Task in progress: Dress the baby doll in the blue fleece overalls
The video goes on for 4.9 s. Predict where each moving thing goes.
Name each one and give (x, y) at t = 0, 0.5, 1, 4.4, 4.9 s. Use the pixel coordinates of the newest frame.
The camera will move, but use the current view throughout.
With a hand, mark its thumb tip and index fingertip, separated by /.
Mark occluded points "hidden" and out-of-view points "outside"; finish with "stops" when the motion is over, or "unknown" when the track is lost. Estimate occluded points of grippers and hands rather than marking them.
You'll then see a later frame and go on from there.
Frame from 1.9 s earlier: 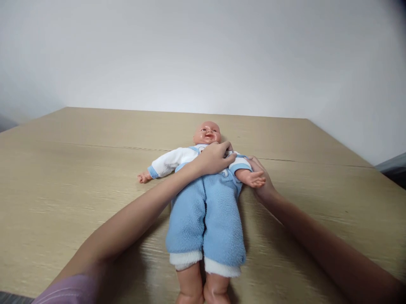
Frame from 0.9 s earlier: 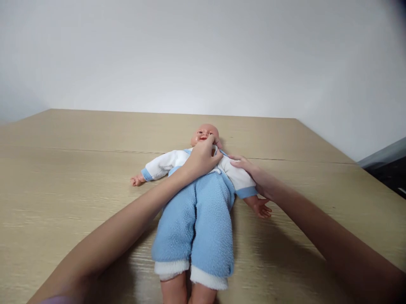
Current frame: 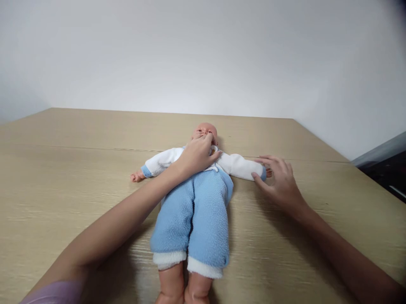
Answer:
left hand: (219, 152)/(215, 146) (238, 179)/(230, 175) (233, 166)/(235, 159) unknown
right hand: (253, 173)/(254, 163) (232, 180)/(232, 181) (254, 183)/(254, 169) (192, 169)/(191, 168) (223, 188)/(222, 188)

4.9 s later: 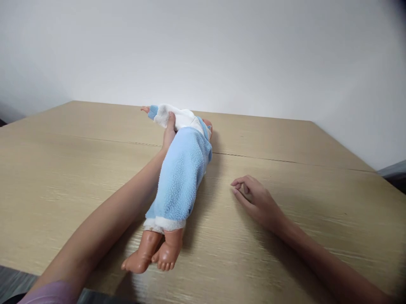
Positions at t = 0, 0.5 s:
right hand: (235, 188)/(234, 188) (243, 190)/(258, 201)

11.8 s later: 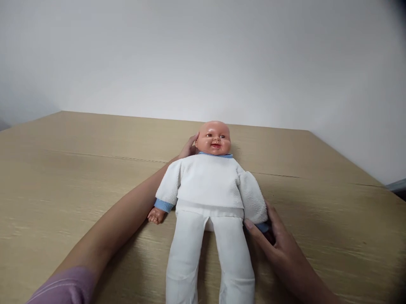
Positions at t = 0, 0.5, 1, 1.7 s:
left hand: (200, 132)/(216, 140) (199, 133)/(215, 142) (201, 134)/(215, 143) (208, 149)/(205, 137)
right hand: (246, 219)/(251, 195) (246, 225)/(251, 202) (246, 225)/(250, 202) (244, 226)/(247, 204)

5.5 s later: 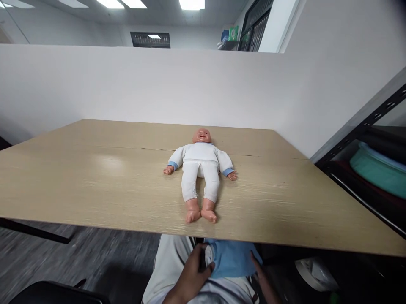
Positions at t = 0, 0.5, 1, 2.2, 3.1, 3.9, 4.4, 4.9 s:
blue fleece overalls: (231, 258) (234, 275) (225, 201) (206, 158) (202, 160) (206, 163) (210, 163) (208, 156)
left hand: (217, 270)/(210, 253) outside/(207, 276) (204, 169)/(203, 171) (202, 115)/(199, 120) (204, 116)/(202, 120) (203, 146)/(202, 144) (200, 157)/(197, 155) (202, 154)/(201, 149)

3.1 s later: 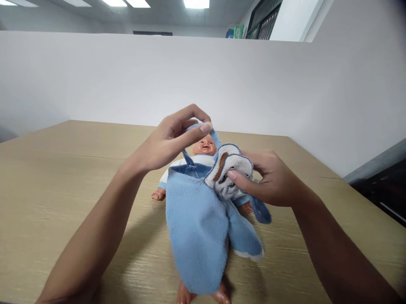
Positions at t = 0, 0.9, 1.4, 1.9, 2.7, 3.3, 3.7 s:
blue fleece overalls: (208, 211) (215, 211) (223, 210) (220, 202) (227, 195) (223, 193) (231, 179)
left hand: (215, 130)/(210, 134) (212, 181)/(208, 175) (204, 201)/(199, 195) (209, 200)/(207, 185) (206, 190)/(194, 190) (197, 203)/(192, 182) (210, 190)/(207, 180)
right hand: (226, 175)/(227, 177) (256, 170)/(265, 184) (252, 197)/(243, 185) unknown

